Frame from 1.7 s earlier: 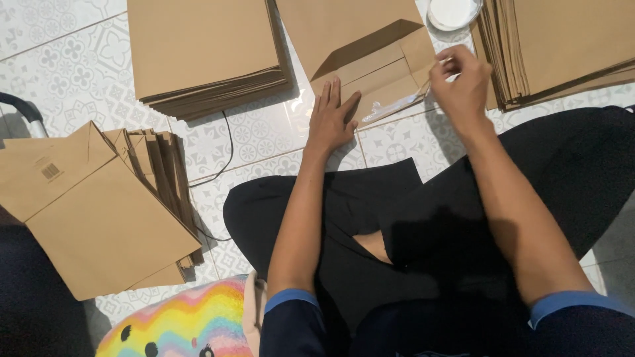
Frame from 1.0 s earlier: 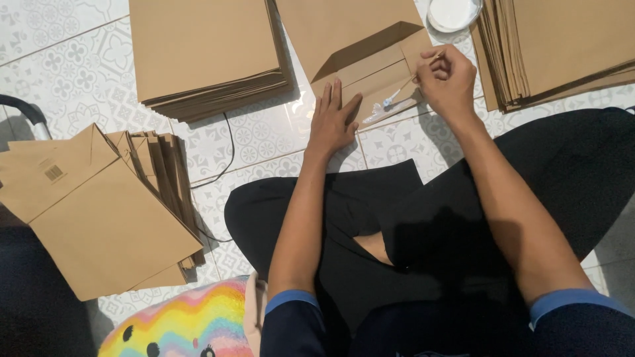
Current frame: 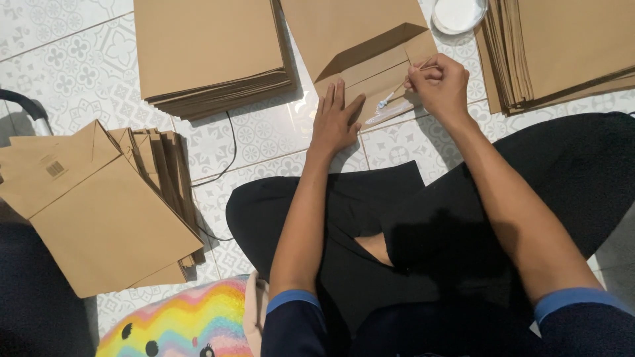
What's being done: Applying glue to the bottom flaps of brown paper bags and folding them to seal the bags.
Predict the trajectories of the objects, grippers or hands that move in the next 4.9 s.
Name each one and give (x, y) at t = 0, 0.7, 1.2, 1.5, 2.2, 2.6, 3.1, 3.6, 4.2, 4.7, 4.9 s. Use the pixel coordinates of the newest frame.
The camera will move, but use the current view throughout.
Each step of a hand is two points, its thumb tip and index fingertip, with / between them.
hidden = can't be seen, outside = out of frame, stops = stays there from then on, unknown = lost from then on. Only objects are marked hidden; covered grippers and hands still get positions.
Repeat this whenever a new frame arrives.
thin blue-tipped glue brush: (408, 82) (408, 84) (416, 85) (437, 76) (437, 67) stops
left hand: (357, 127)/(361, 94) (357, 125)/(361, 93) (357, 125)/(361, 93) (357, 125)/(367, 95) (367, 124)/(384, 98) (362, 127)/(380, 101) (355, 131)/(375, 112) (356, 126)/(368, 115) (376, 120)/(393, 95) (376, 123)/(382, 108) (372, 127)/(383, 106)
right hand: (410, 69)/(417, 74) (410, 72)/(421, 77) (419, 72)/(428, 80) (448, 56)/(457, 62) (447, 50)/(458, 55) (450, 51)/(460, 56) (449, 50)/(459, 57) (448, 51)/(459, 57) (446, 49)/(458, 56) (450, 46)/(462, 53) (451, 46)/(463, 53)

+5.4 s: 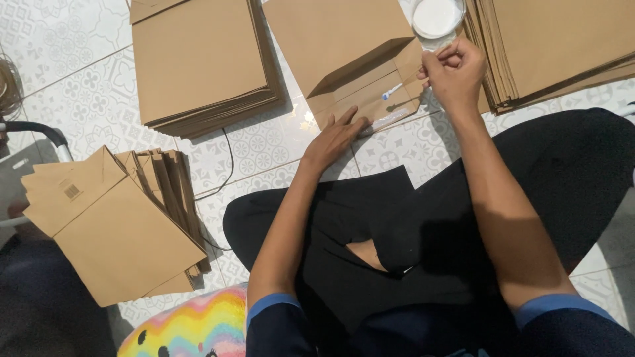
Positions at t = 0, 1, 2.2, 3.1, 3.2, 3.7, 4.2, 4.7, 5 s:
brown paper bag: (343, 52) (344, 50) (342, 52) (339, 59) (340, 60) (339, 62) (344, 63) (348, 62) (348, 66)
thin blue-tipped glue brush: (418, 72) (417, 71) (442, 53) (454, 0) (453, 6) (453, 8) (454, 11) (458, 7) (458, 8)
left hand: (359, 138)/(362, 126) (360, 135)/(367, 126) (328, 117)/(325, 101) (317, 125)/(306, 106) (319, 129)/(314, 111) (321, 115)/(315, 87) (327, 129)/(314, 86) (329, 129)/(312, 81) (334, 133)/(317, 83)
right hand: (427, 54)/(438, 59) (427, 54)/(436, 59) (459, 32)/(468, 40) outside (451, 3)/(452, 0) (452, 4)/outside (453, 6)/(457, 4) (459, 2)/(462, 1) (461, 1)/(465, 0)

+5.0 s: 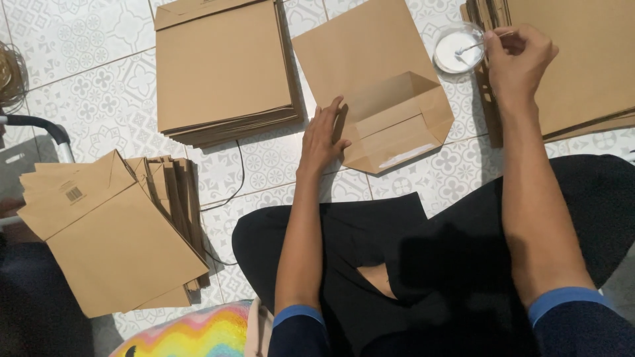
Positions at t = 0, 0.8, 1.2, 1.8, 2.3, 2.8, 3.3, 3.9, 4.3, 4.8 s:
thin blue-tipped glue brush: (486, 42) (491, 40) (486, 41) (486, 32) (499, 37) (487, 47) (498, 34) (387, 93) (370, 106) (371, 100)
left hand: (350, 148)/(341, 97) (351, 150)/(349, 99) (347, 146)/(355, 105) (362, 135)/(358, 118) (352, 155)/(351, 111) (353, 159)/(351, 114) (351, 158)/(350, 110) (352, 156)/(348, 104) (357, 153)/(348, 100) (356, 153)/(348, 98)
right hand: (490, 36)/(494, 35) (499, 31)/(502, 29) (503, 22)/(509, 24) (504, 13)/(511, 20) (507, 26)/(511, 27) (493, 39)/(494, 33) (507, 22)/(510, 24) (391, 90)/(394, 83) (371, 103)/(371, 98) (372, 98)/(370, 93)

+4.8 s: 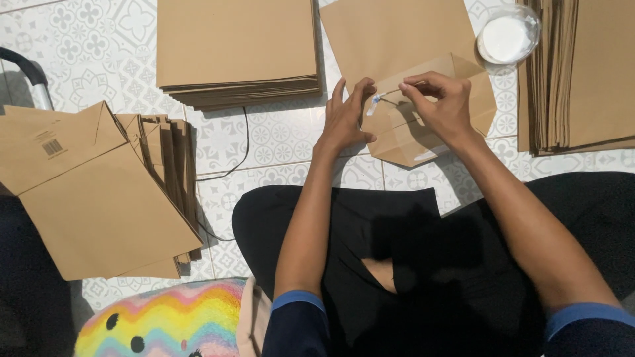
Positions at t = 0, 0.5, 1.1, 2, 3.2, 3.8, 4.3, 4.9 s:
brown paper bag: (408, 71) (408, 70) (408, 70) (409, 70) (406, 67) (405, 67) (407, 70) (412, 90)
thin blue-tipped glue brush: (403, 88) (406, 86) (404, 92) (555, 34) (405, 90) (399, 91) (512, 26) (562, 28)
left hand: (372, 143)/(372, 82) (370, 142)/(371, 82) (372, 142)/(370, 82) (361, 143)/(369, 89) (364, 141)/(366, 82) (363, 140)/(366, 81) (358, 145)/(368, 85) (384, 132)/(400, 97)
right hand: (404, 87)/(403, 81) (407, 84)/(407, 80) (404, 87)/(406, 83) (562, 28)/(565, 26) (407, 89)/(408, 76) (404, 90)/(406, 83) (526, 24)/(542, 16) (569, 28)/(573, 21)

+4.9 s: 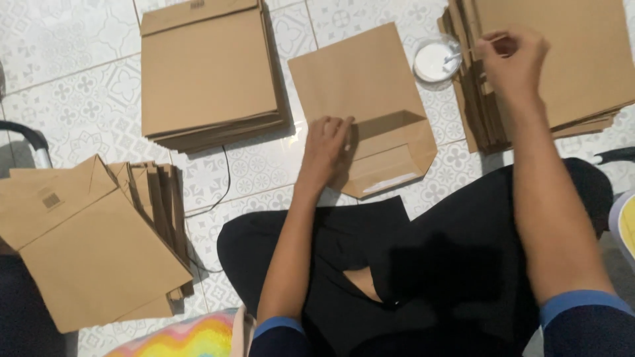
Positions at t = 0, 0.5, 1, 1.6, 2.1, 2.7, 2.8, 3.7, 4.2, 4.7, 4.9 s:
thin blue-tipped glue brush: (478, 47) (469, 49) (466, 52) (467, 53) (453, 70) (429, 88) (435, 90) (486, 47) (476, 56) stops
left hand: (346, 149)/(352, 117) (373, 151)/(384, 124) (372, 155)/(381, 123) (371, 148)/(376, 135) (368, 143)/(371, 133) (367, 144)/(371, 130) stops
right hand: (484, 46)/(485, 41) (475, 47)/(474, 44) (471, 50)/(469, 46) (470, 51)/(469, 47) (461, 66)/(463, 56) (434, 83)/(433, 80) (439, 85)/(437, 80) (496, 41)/(499, 38) (479, 50)/(481, 47) (477, 53)/(475, 49) (480, 51)/(483, 46)

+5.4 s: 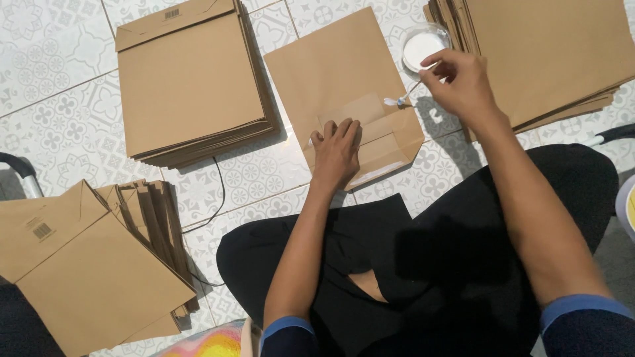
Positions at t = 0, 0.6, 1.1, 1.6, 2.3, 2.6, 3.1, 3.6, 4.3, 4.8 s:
brown paper bag: (344, 98) (343, 98) (342, 96) (337, 92) (336, 92) (333, 93) (326, 89) stops
thin blue-tipped glue brush: (422, 80) (424, 82) (429, 77) (457, 41) (447, 48) (455, 37) (423, 112) (406, 122) (425, 90) (456, 50)
left hand: (351, 148)/(356, 124) (351, 148)/(355, 123) (350, 145)/(353, 122) (364, 136)/(353, 116) (397, 158)/(386, 129) (395, 165)/(386, 132) (384, 158)/(380, 129) stops
right hand: (427, 76)/(425, 67) (429, 77)/(426, 71) (436, 68)/(435, 60) (464, 37)/(463, 31) (449, 47)/(447, 41) (463, 35)/(462, 28) (431, 104)/(427, 85) (412, 114)/(407, 108) (433, 86)/(430, 76) (461, 52)/(458, 43)

